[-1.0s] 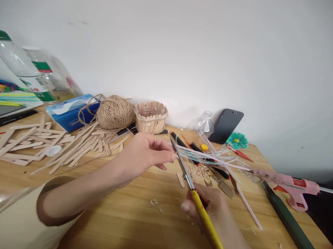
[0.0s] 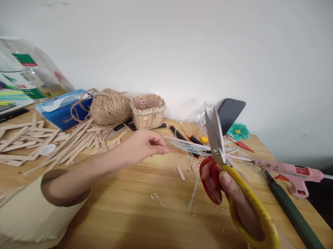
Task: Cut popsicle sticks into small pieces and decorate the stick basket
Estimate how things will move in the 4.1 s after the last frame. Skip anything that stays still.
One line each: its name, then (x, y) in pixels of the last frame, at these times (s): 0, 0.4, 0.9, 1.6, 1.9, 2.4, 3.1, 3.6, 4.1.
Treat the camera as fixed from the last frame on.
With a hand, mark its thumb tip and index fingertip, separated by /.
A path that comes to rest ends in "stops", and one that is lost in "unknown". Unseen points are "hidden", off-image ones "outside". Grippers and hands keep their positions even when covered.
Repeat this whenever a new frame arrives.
red and yellow handled scissors: (225, 168) (260, 165) (258, 165) (250, 163) (246, 162) (241, 160) (239, 161) (237, 160) (233, 159)
short popsicle stick offcut: (181, 173) (181, 173) (182, 174) hidden hidden hidden (162, 145) stops
bunch of silver and pink pipe cleaners: (198, 147) (198, 147) (198, 147) (198, 147) (198, 147) (202, 152) (212, 168) stops
left hand: (169, 150)/(166, 153) (166, 167)/(169, 172) (178, 167)/(181, 168) (163, 149)/(162, 152) (177, 173)/(176, 176) (173, 166)/(173, 169) (166, 136)/(167, 134) (162, 133)/(166, 135) (169, 133)/(171, 138)
right hand: (218, 169)/(208, 183) (248, 162)/(239, 184) (243, 163)/(236, 183) (233, 160)/(221, 171) (230, 160)/(221, 172) (226, 160)/(218, 171) (225, 158)/(225, 180) (223, 157)/(218, 173) (220, 156)/(216, 173)

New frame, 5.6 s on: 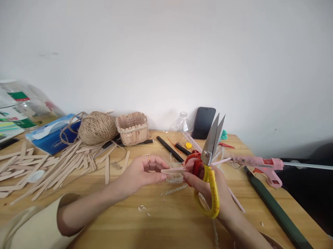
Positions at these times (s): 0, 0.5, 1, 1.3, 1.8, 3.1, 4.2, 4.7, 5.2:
red and yellow handled scissors: (207, 167) (206, 164) (184, 179) (182, 182) (180, 182) (179, 186) (178, 189) (176, 185) (173, 187)
popsicle stick piece: (174, 170) (174, 167) (161, 143) (166, 150) (166, 151) (165, 152) (165, 157) (163, 156) (160, 158)
left hand: (167, 178)/(167, 170) (165, 169)/(165, 170) (157, 149)/(157, 149) (161, 156)/(160, 158) (160, 159)/(159, 160) (160, 162)/(160, 166) (161, 168)/(158, 172) (159, 164)/(157, 168) (157, 165)/(155, 170)
right hand: (182, 174)/(187, 170) (181, 168)/(187, 167) (169, 188)/(174, 187) (167, 191)/(173, 191) (166, 191)/(170, 188) (162, 193)/(177, 198) (165, 198)/(169, 196) (163, 191)/(174, 200) (161, 193)/(173, 204)

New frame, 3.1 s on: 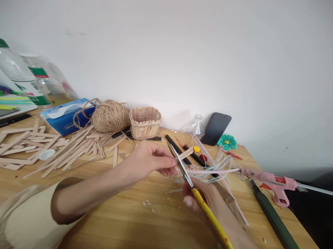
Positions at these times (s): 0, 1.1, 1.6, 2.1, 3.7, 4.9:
red and yellow handled scissors: (194, 190) (193, 193) (187, 188) (186, 190) (181, 189) (200, 160)
popsicle stick piece: (184, 154) (184, 159) (179, 157) (176, 158) (161, 170) (173, 173)
left hand: (178, 163)/(177, 167) (178, 169)/(176, 173) (174, 164)/(172, 168) (171, 165)/(169, 169) (168, 172)/(163, 173) (177, 171)/(171, 173)
right hand: (178, 195)/(188, 201) (181, 201)/(181, 198) (174, 192)/(183, 202) (174, 194)/(183, 206) (171, 190)/(183, 215) (173, 171)/(180, 162)

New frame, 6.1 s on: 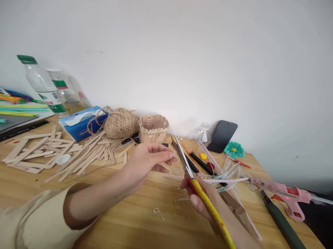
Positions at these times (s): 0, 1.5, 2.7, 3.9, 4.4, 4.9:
red and yellow handled scissors: (194, 181) (191, 186) (190, 188) hidden (191, 192) (184, 189)
popsicle stick piece: (175, 156) (174, 157) (173, 157) (148, 212) (148, 208) (150, 213)
left hand: (176, 154)/(175, 156) (176, 156)/(175, 157) (175, 156)/(175, 158) (143, 210)/(147, 217) (144, 204)/(146, 208) (147, 207)/(146, 215)
right hand: (187, 193)/(183, 191) (180, 195)/(185, 199) (176, 193)/(194, 204) unknown

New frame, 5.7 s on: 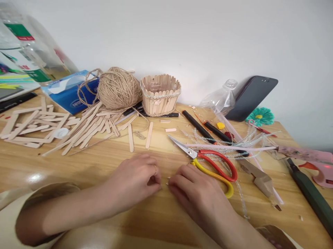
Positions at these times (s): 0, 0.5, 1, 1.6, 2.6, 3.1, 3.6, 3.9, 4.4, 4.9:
small wooden chip: hidden hidden (159, 190) (163, 195) hidden hidden (166, 194) stops
left hand: (158, 183)/(157, 186) (159, 183)/(159, 188) (153, 176)/(156, 182) (159, 187)/(159, 193) (157, 188)/(157, 191) (157, 187)/(156, 192) (158, 188)/(156, 195) (156, 190)/(156, 195) (158, 190)/(156, 197) (159, 189)/(156, 198)
right hand: (173, 183)/(172, 191) (177, 178)/(174, 185) (168, 191)/(168, 202) (171, 196)/(167, 203) (172, 191)/(169, 199) (171, 194)/(168, 201) (171, 193)/(169, 201) (175, 194)/(169, 199) (170, 192)/(169, 200) (170, 190)/(169, 200)

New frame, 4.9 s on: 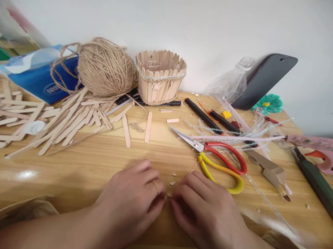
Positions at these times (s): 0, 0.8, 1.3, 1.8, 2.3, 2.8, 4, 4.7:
left hand: (163, 189)/(160, 198) (164, 190)/(161, 201) (164, 190)/(160, 201) (162, 190)/(159, 199) (162, 189)/(161, 199) (165, 191)/(162, 201) (167, 192)/(169, 202) (167, 177)/(173, 180)
right hand: (177, 191)/(176, 201) (177, 193)/(173, 204) (176, 193)/(172, 203) (176, 194)/(172, 202) (175, 193)/(171, 202) (176, 193)/(171, 201) (213, 175)/(213, 182) (198, 190)/(188, 191)

